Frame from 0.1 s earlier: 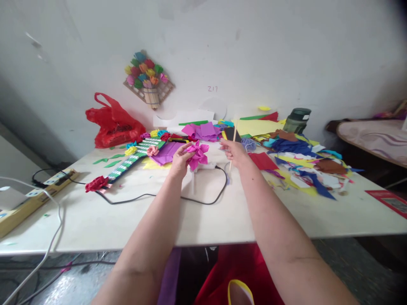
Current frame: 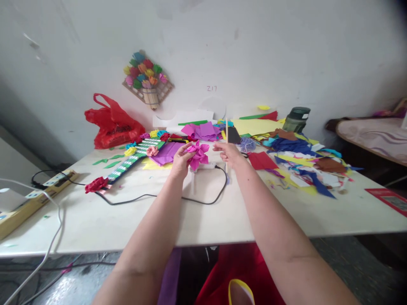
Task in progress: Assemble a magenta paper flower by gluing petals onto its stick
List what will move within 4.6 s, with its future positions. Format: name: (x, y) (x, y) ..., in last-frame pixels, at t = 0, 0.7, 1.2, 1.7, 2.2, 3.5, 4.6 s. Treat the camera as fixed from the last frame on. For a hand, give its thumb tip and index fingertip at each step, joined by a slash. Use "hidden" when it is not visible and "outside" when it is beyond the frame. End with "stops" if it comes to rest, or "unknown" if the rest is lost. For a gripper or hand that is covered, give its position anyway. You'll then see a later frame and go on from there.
magenta paper flower: (198, 155) (204, 158) (204, 162) (199, 157) (195, 154) (200, 161) (200, 164)
thin wooden stick: (227, 144) (217, 137) (208, 138) (216, 143) (222, 159) (212, 148) (208, 152)
left hand: (196, 152)/(192, 143) (197, 148)/(199, 145) (202, 161)/(201, 150) (197, 156)/(195, 148) (193, 154)/(190, 149) (201, 161)/(197, 156) (201, 163)/(199, 157)
right hand: (213, 142)/(216, 147) (208, 150)/(214, 152) (207, 153)/(210, 155) (223, 146)/(223, 150) (223, 158)/(222, 159) (208, 149)/(206, 148) (207, 154)/(201, 152)

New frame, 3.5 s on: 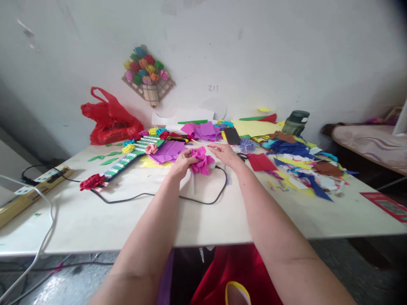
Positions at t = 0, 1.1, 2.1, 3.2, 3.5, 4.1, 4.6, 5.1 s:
thin wooden stick: (213, 147) (209, 152) (203, 153) stops
left hand: (202, 160)/(198, 156) (201, 162)/(200, 156) (199, 154)/(197, 156) stops
right hand: (209, 149)/(206, 148) (208, 153)/(202, 151) (204, 155)/(197, 152) (205, 156)/(196, 152) (203, 154)/(197, 151) (203, 155)/(198, 155) stops

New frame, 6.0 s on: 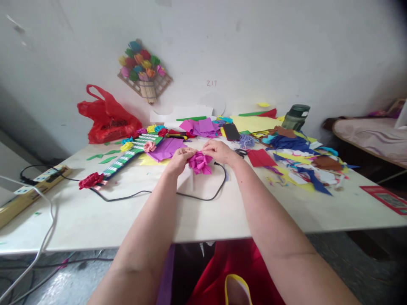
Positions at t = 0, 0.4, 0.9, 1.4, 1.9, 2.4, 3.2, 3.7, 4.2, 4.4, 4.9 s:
left hand: (198, 152)/(196, 157) (196, 148)/(194, 153) (188, 142)/(190, 148) (189, 141)/(191, 149) (189, 145)/(189, 149) (190, 147)/(190, 151) (190, 147)/(193, 150) (189, 146)/(189, 152) (194, 148)/(194, 154) (194, 147)/(194, 154) (197, 150)/(198, 153)

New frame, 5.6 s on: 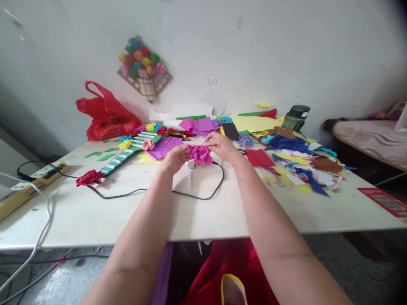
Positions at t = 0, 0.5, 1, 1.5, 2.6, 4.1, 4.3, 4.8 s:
left hand: (190, 145)/(191, 150) (198, 153)/(197, 146) (197, 152)/(196, 146) (196, 151)/(194, 148) (190, 144)/(194, 143) (188, 142)/(191, 148) stops
right hand: (207, 147)/(201, 148) (206, 147)/(200, 148) (205, 146)/(198, 148) (202, 147)/(197, 145) (204, 147)/(197, 146) (205, 147)/(198, 146) (205, 147)/(197, 145) (204, 145)/(197, 140)

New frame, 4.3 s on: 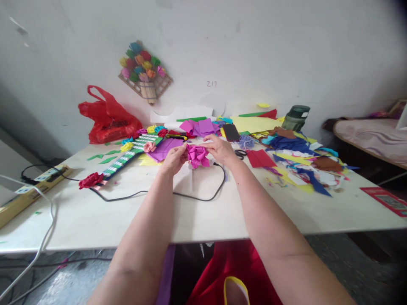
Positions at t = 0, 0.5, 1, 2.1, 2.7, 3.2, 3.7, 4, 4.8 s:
magenta paper flower: (198, 157) (194, 155) (192, 155) (196, 156) (185, 151) (184, 150) (186, 152) (189, 153) (190, 154)
thin wooden stick: (200, 146) (197, 145) (195, 144) (198, 143) (188, 140) (187, 141) (194, 144) stops
white hot glue gun: (208, 164) (208, 164) (208, 164) (208, 164) (208, 164) (200, 161) (219, 143) (217, 141) (214, 142)
left hand: (188, 143)/(191, 150) (188, 142)/(190, 147) (185, 142)/(187, 146) (188, 143)/(191, 149) (175, 138)/(178, 145) (173, 138)/(177, 144) (179, 139)/(182, 145) (182, 141)/(185, 145) (183, 142)/(188, 146)
right hand: (206, 148)/(198, 147) (205, 147)/(198, 141) (200, 147)/(196, 142) (204, 147)/(198, 147) (205, 156)/(202, 154) (207, 164)/(205, 159) (224, 154)/(221, 153) (217, 152)/(215, 149) (215, 152)/(211, 150)

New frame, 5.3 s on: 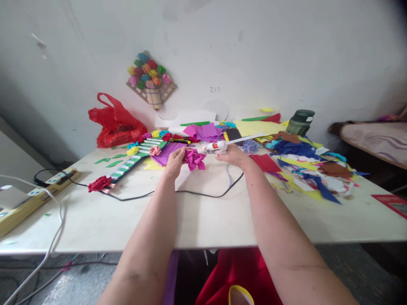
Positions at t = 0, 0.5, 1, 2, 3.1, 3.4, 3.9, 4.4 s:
magenta paper flower: (195, 159) (195, 160) (193, 159) (178, 151) (198, 162) (199, 163) stops
thin wooden stick: (196, 149) (196, 149) (196, 148) (187, 137) (202, 147) (201, 152) stops
white hot glue gun: (216, 147) (215, 148) (215, 148) (218, 152) (215, 167) stops
left hand: (188, 147)/(192, 150) (188, 146)/(192, 152) (187, 146)/(188, 154) (163, 140)/(165, 148) (191, 148)/(193, 154) (192, 149)/(194, 155) (193, 150)/(196, 155) (190, 149)/(197, 151)
right hand: (217, 158)/(213, 154) (217, 157)/(212, 154) (216, 157)/(213, 153) (221, 157)/(219, 151) (211, 149)/(209, 146) (203, 155)/(201, 150) (203, 155)/(201, 152) (203, 155)/(200, 155)

